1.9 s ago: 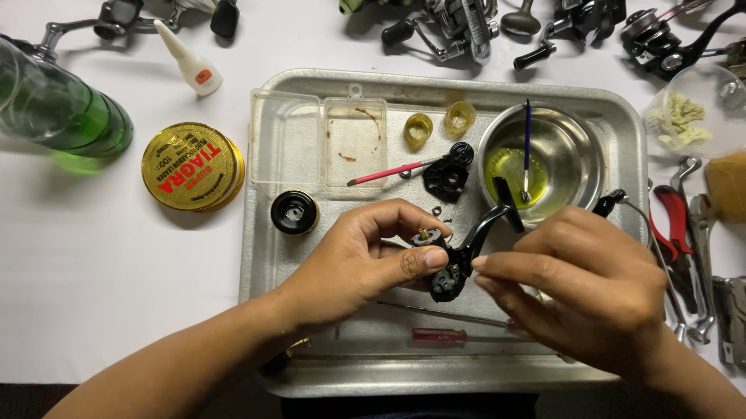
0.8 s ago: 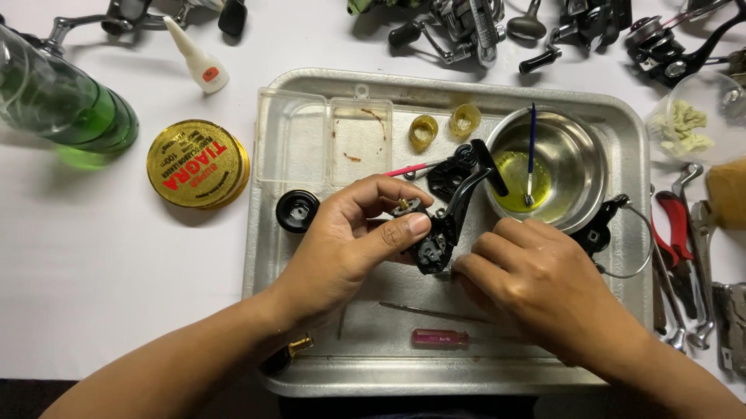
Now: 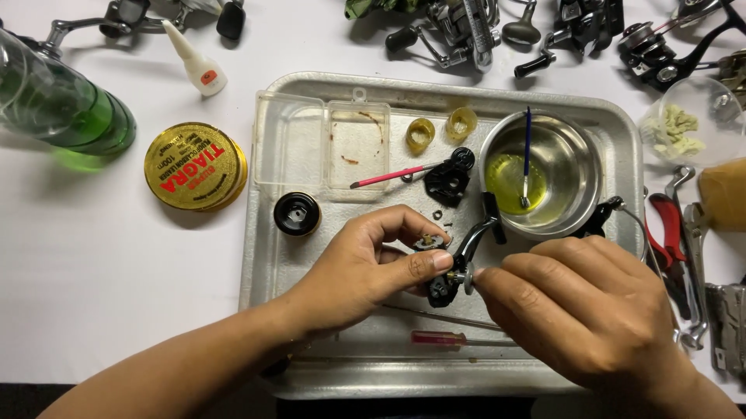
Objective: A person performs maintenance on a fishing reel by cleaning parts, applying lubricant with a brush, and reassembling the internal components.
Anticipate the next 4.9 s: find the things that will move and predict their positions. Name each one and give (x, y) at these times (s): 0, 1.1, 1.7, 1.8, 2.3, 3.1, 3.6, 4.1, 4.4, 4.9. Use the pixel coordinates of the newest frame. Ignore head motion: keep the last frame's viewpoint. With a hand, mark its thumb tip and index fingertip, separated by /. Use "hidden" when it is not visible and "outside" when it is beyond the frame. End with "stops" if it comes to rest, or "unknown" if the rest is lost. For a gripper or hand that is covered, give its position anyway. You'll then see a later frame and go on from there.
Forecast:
black fishing reel body: (452, 265) (453, 268) (451, 269) (451, 269) (451, 269) (453, 263) (422, 213) (374, 182) (382, 188) (404, 209)
round silver drive gear: (469, 278) (454, 276) (455, 277) (455, 277) (452, 276) (454, 273) (413, 221) (359, 203) hidden hidden
thin metal reel shaft: (340, 324) (340, 324) (340, 324) (340, 324) (340, 324) (340, 324) (340, 324) (340, 324) (389, 305) (467, 273)
left hand: (447, 260)/(440, 245) (447, 262)/(445, 250) (447, 262)/(444, 249) (447, 262)/(444, 249) (448, 261)/(442, 252) (447, 266)/(450, 244) (406, 212)/(416, 172) (362, 184)/(373, 138) (373, 194)/(386, 145) (387, 212)/(389, 165)
right hand: (484, 281)/(488, 278) (467, 282)/(469, 272) (460, 285)/(474, 272) (462, 284)/(474, 271) (461, 282)/(467, 271) (463, 283)/(460, 270) (531, 243)/(538, 235) (366, 307)/(365, 305) (334, 312)/(342, 319) (326, 361)/(361, 353)

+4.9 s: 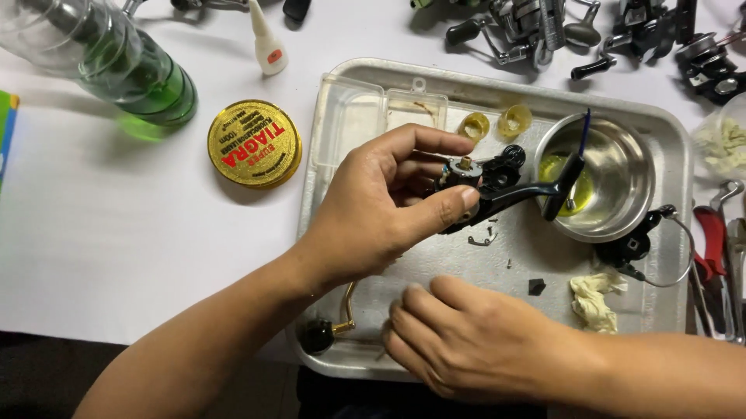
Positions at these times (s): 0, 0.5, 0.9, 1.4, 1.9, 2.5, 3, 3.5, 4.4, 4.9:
black fishing reel body: (487, 198) (479, 270) (470, 276) (467, 280) (466, 278) (460, 279) stops
thin metal reel shaft: (510, 263) (606, 243) (614, 221) (579, 213) (558, 229) (523, 215) (472, 180) (449, 183) (462, 205) (481, 238)
pink-handled brush: hidden hidden hidden hidden hidden hidden hidden hidden (569, 93) (716, 193)
left hand: (472, 199)/(473, 153) (476, 255)/(471, 236) (469, 263)/(462, 242) (461, 264)/(456, 236) (463, 264)/(445, 242) (513, 253)/(500, 235) (482, 186)/(480, 184) (453, 153)/(443, 150) (470, 171)/(460, 172) (485, 193)/(474, 196)
right hand: (390, 339)/(420, 336) (647, 245)/(641, 235) (654, 229)/(665, 229) (607, 221)/(621, 220) (591, 231)/(601, 240) (512, 240)/(536, 174) (471, 202)/(482, 143) (459, 158)/(476, 165) (557, 103)/(566, 94) (707, 199)/(730, 179)

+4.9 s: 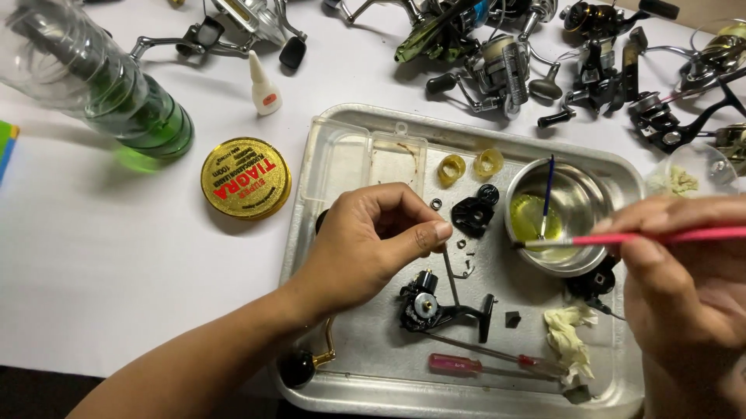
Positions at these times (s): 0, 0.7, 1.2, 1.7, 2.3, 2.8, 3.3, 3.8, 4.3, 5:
thin metal reel shaft: (449, 272) (457, 297) (457, 303) (459, 303) (468, 304) (469, 301) (472, 307) (467, 307) (472, 307) (474, 308)
pink-handled brush: (647, 236) (558, 328) (558, 330) (563, 329) (559, 308) (567, 304) (573, 294) (566, 299) (579, 292) (565, 290)
left hand: (450, 232)/(442, 233) (461, 255)/(450, 263) (461, 254)/(450, 261) (463, 253)/(453, 257) (465, 255)/(458, 258) (463, 252)/(461, 253) (466, 257)/(466, 258) stops
right hand: (641, 241)/(659, 224) (561, 333)/(560, 319) (560, 334)/(562, 326) (563, 335)/(568, 325) (550, 316)/(559, 307) (569, 311)/(568, 300) (564, 304)/(579, 291) (559, 305)/(569, 294) (573, 304)/(586, 289) (560, 301)/(574, 284)

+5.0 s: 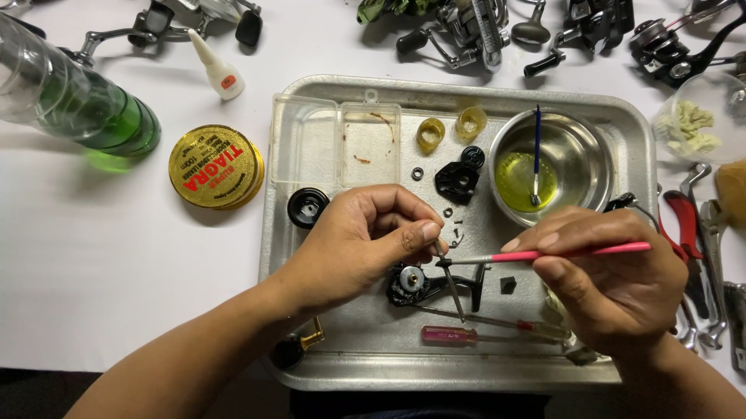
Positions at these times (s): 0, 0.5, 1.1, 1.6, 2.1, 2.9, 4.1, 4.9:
thin metal reel shaft: (451, 280) (453, 281) (453, 281) (452, 281) (452, 280) (448, 270) (415, 225) (444, 257)
pink-handled brush: (544, 254) (536, 246) (539, 248) (564, 229) (546, 244) (544, 268) (510, 111) (616, 222)
left hand: (437, 228)/(439, 230) (439, 228)/(439, 230) (437, 228)/(439, 230) (440, 232)/(436, 233) (440, 230)/(437, 233) (436, 225)/(436, 223) (409, 200)/(404, 190) (431, 220)/(421, 209)
right hand: (540, 266)/(555, 246) (543, 252)/(549, 236) (551, 257)/(550, 240) (568, 232)/(582, 219) (542, 249)/(557, 234) (539, 272)/(542, 264) (497, 119)/(498, 106) (607, 224)/(624, 211)

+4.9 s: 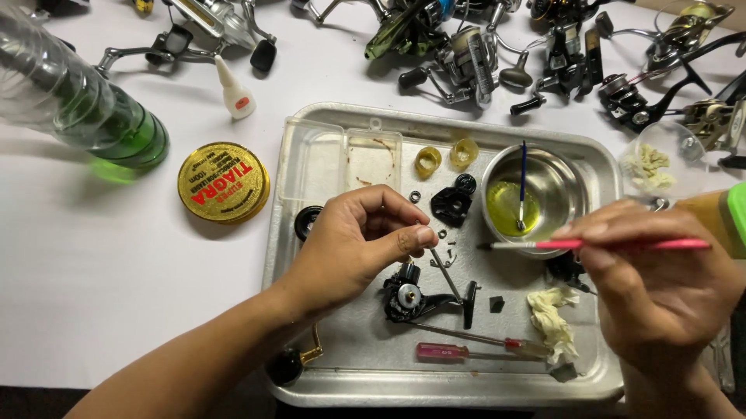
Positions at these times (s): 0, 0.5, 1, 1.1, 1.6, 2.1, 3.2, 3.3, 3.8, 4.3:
thin metal reel shaft: (444, 272) (452, 284) (452, 289) (451, 288) (453, 292) (453, 276) (452, 281) (455, 283) stops
pink-handled brush: (594, 244) (567, 281) (538, 285) (547, 291) (540, 288) (563, 302) (546, 277) (555, 271) (550, 269) (562, 286)
left hand: (433, 238)/(423, 228) (434, 244)/(428, 238) (436, 249)/(427, 244) (435, 248)/(428, 244) (438, 252)/(428, 247) (436, 240)/(425, 233) (439, 247)/(433, 241) stops
right hand: (587, 246)/(602, 235) (569, 287)/(574, 277) (536, 291)/(537, 283) (554, 300)/(543, 287) (551, 298)/(538, 284) (569, 315)/(554, 295) (546, 280)/(544, 275) (559, 277)/(560, 267) (552, 276)/(555, 265) (566, 290)/(563, 280)

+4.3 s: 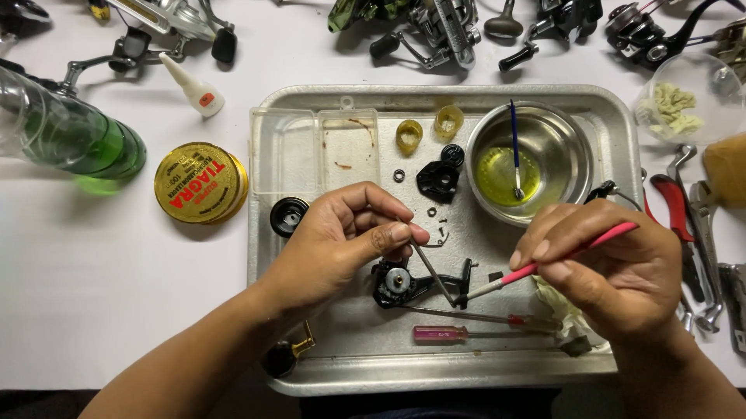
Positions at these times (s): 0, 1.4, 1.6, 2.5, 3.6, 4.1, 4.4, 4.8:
black fishing reel body: (407, 285) (407, 285) (407, 285) (407, 285) (407, 285) (411, 286) (420, 290) (439, 303)
thin metal reel shaft: (432, 270) (410, 253) (412, 260) (388, 248) (489, 214) (508, 223) (510, 228) (531, 232)
pink-handled brush: (547, 262) (554, 220) (619, 153) (379, 133) (386, 135) stops
left hand: (409, 230)/(406, 221) (391, 212)/(389, 200) (395, 218)/(390, 209) (378, 202)/(377, 186) (391, 353)/(400, 237) (392, 301)/(394, 249) (400, 304)/(419, 250) (418, 270)/(444, 275)
right hand: (548, 268)/(545, 256) (557, 232)/(561, 216) (614, 169)/(616, 148) (375, 127)/(381, 105) (493, 211)/(491, 207) (510, 223)/(515, 210) (513, 229)/(516, 220) (545, 236)/(541, 223)

